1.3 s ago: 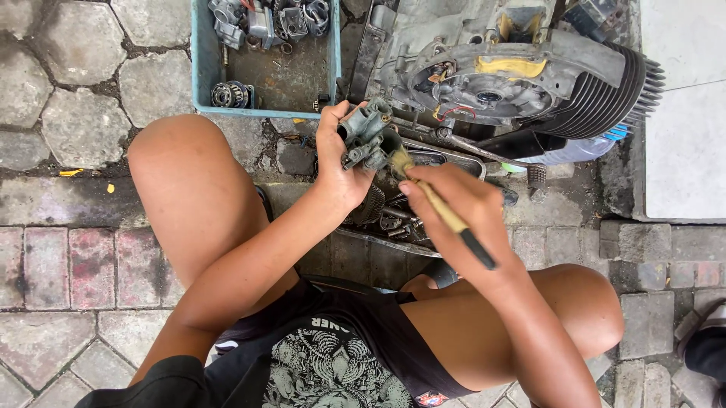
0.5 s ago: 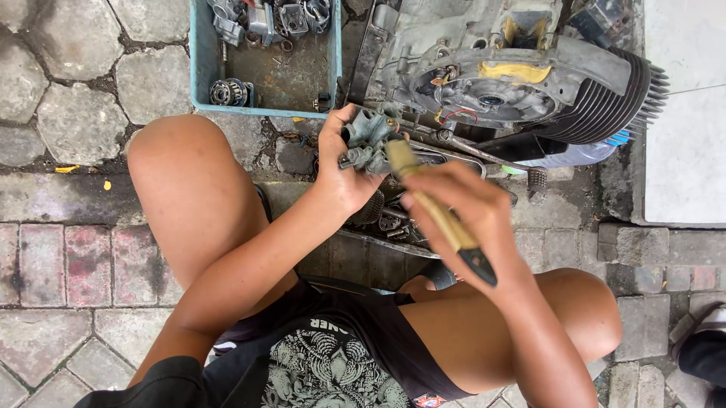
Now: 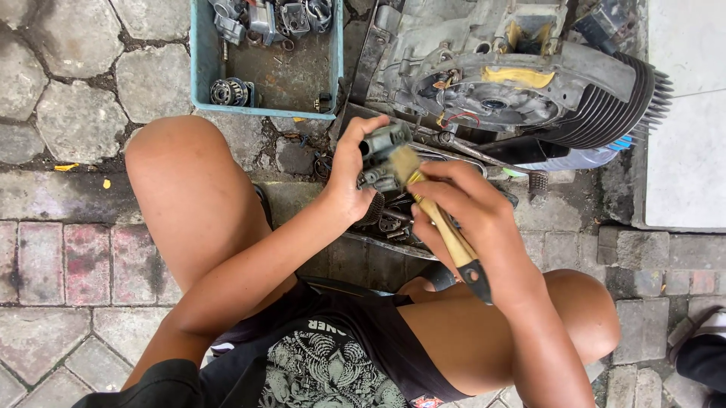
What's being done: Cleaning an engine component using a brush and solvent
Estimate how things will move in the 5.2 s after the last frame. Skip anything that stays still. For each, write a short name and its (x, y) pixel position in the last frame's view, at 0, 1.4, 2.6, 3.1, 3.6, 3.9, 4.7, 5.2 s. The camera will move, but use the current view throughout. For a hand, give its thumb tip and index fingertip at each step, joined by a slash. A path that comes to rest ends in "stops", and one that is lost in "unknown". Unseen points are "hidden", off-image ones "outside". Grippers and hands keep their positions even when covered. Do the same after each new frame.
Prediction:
grey metal carburetor body: (383, 155) (346, 140) (352, 153) (337, 145) (316, 143) (309, 143) (332, 158) (327, 158)
wooden paintbrush with black tip: (441, 222) (508, 190) (428, 167) stops
plastic bottle with blue cap: (571, 158) (571, 158) (571, 158) (709, 164) (564, 236) (519, 226) (461, 232) (436, 227)
left hand: (373, 125)/(390, 127) (335, 102)/(359, 103) (344, 113)/(368, 111) (329, 108)/(351, 108) (303, 110)/(316, 113) (300, 115)/(313, 115) (312, 121)/(344, 118) (313, 123)/(347, 116)
right hand: (418, 206)/(411, 194) (476, 174)/(480, 199) (556, 164)/(571, 167) (654, 164)/(704, 179) (542, 276)/(564, 207) (507, 275)/(522, 203) (468, 265)/(458, 195) (470, 265)/(464, 180)

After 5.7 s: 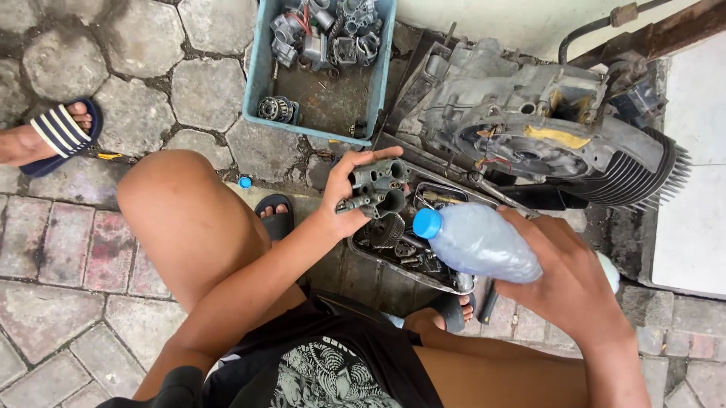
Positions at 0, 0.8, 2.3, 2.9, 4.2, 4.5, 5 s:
grey metal carburetor body: (378, 187) (384, 196) (388, 187) (388, 189) (392, 188) (391, 192) (396, 196)
plastic bottle with blue cap: (510, 249) (543, 256) (521, 251) (504, 278) (485, 316) (484, 318) (484, 312)
left hand: (370, 151)/(396, 154) (382, 164)/(407, 159) (384, 157)/(409, 157) (380, 157)/(404, 156) (383, 159)/(410, 158) (386, 163)/(413, 159) (393, 172)/(420, 166)
right hand: (501, 279)/(503, 209) (498, 269)/(501, 204) (494, 259)/(496, 204) (501, 284)/(490, 205) (471, 326)/(451, 257) (476, 312)/(462, 246) (477, 312)/(473, 240)

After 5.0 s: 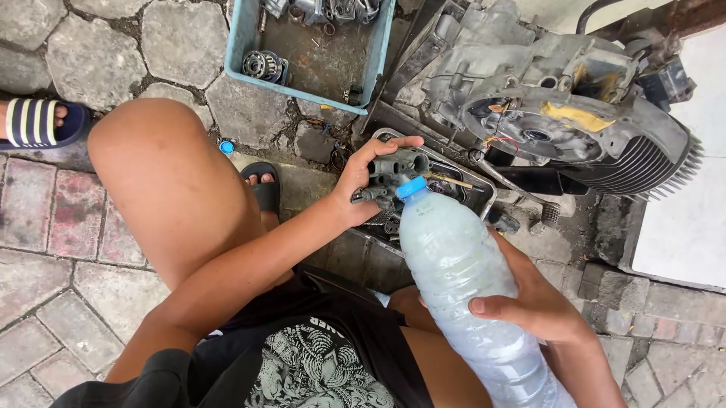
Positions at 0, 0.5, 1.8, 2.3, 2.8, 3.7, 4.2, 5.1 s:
grey metal carburetor body: (394, 175) (395, 177) (399, 193) (403, 183) (405, 180) (396, 172) (405, 198) (409, 200)
plastic bottle with blue cap: (478, 301) (468, 305) (481, 311) (477, 312) (468, 301) (485, 284) (495, 288) (559, 286)
left hand: (392, 149)/(421, 143) (394, 149)/(421, 142) (401, 164)/(439, 165) (404, 158)/(424, 144) (407, 158)/(421, 144) (392, 137)/(411, 134) (417, 171)/(438, 163) (414, 173)/(449, 175)
right hand: (472, 302)/(470, 226) (468, 305)/(466, 232) (488, 323)/(491, 243) (478, 317)/(489, 246) (468, 307)/(489, 240) (474, 298)/(496, 237) (480, 298)/(495, 239) (526, 293)/(564, 240)

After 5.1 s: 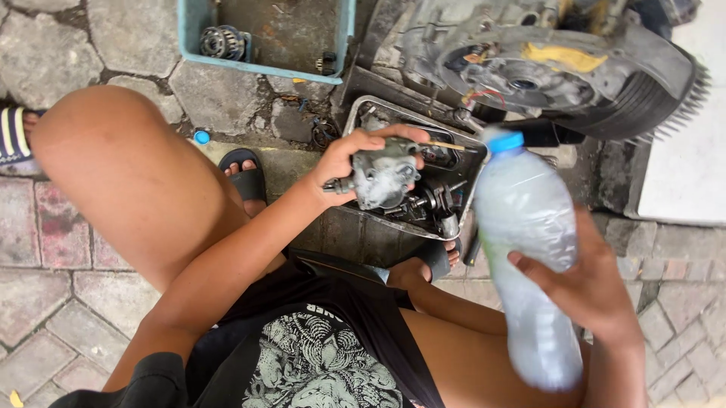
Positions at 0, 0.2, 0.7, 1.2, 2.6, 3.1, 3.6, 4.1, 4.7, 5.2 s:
grey metal carburetor body: (383, 173) (382, 160) (385, 143) (375, 139) (363, 140) (376, 140) (378, 143) (382, 144) (378, 149) (380, 154)
wooden paintbrush with black tip: (442, 145) (442, 145) (442, 145) (442, 145) (473, 213) (431, 194) (444, 204) (416, 219) (443, 207) (448, 206)
plastic bottle with blue cap: (531, 261) (652, 221) (631, 170) (581, 150) stops
left hand: (385, 143)/(423, 140) (375, 129)/(419, 120) (375, 111)/(410, 96) (363, 105)/(401, 92) (354, 122)/(373, 94) (367, 132)/(376, 95) (373, 135)/(387, 92) (368, 134)/(379, 92) (368, 137)/(383, 88) (349, 124)/(385, 94)
right hand: (517, 256)/(556, 195) (574, 241)/(645, 210) (575, 173)/(624, 173) (531, 169)/(567, 169) (452, 220)/(468, 206) (404, 197)/(414, 193) (427, 208)/(438, 207) (408, 209)/(411, 203) (417, 205)/(421, 204) (420, 209)/(421, 203)

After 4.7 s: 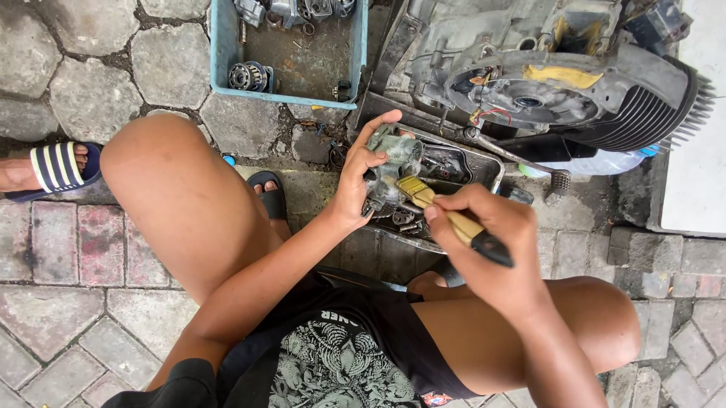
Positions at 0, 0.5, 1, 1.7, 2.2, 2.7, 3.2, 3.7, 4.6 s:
wooden paintbrush with black tip: (451, 218) (456, 216) (475, 211) (469, 231) (472, 227) (450, 222) (454, 226) (459, 235) (448, 223)
left hand: (381, 156)/(395, 111) (363, 144)/(397, 117) (384, 149)/(401, 126) (373, 143)/(409, 134) (381, 155)/(418, 135) (373, 149)/(413, 129) stops
right hand: (427, 216)/(431, 215) (431, 220)/(431, 214) (451, 212)/(450, 208) (450, 233)/(450, 224) (440, 238)/(439, 226) (431, 223)/(431, 216) (433, 226)/(432, 219) (432, 231)/(436, 233) (428, 219)/(428, 211)

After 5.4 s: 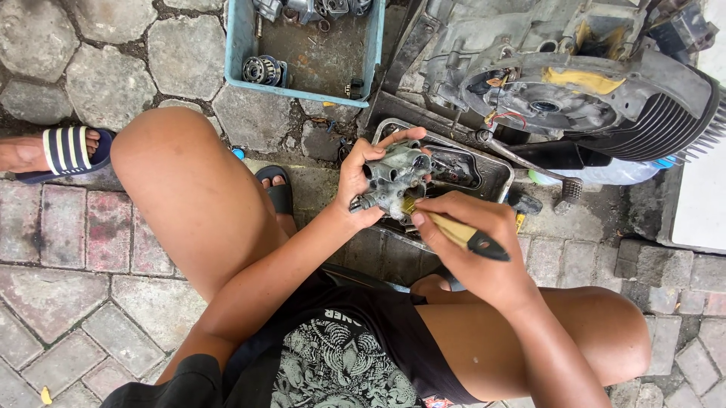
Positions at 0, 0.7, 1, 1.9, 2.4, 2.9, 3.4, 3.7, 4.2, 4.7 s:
grey metal carburetor body: (395, 178) (386, 175) (390, 175) (394, 176) (394, 180) (394, 174) (394, 163) (394, 158) stops
wooden paintbrush with black tip: (450, 227) (451, 226) (469, 225) (453, 231) (475, 225) (475, 239) (431, 249) (429, 253) (456, 243) (427, 250)
left hand: (381, 156)/(423, 130) (371, 148)/(416, 126) (374, 151)/(420, 128) (378, 152)/(424, 130) (376, 155)/(426, 136) (377, 151)/(422, 134) (381, 140)/(406, 134) (380, 133)/(407, 138) (369, 128)/(410, 135) (371, 129)/(421, 134)
right hand: (418, 212)/(414, 210) (420, 212)/(414, 203) (433, 211)/(433, 205) (427, 212)/(426, 215) (434, 211)/(431, 225) (441, 218)/(439, 236) (412, 240)/(409, 239) (406, 235)/(408, 232) (437, 236)/(429, 233) (423, 238)/(409, 237)

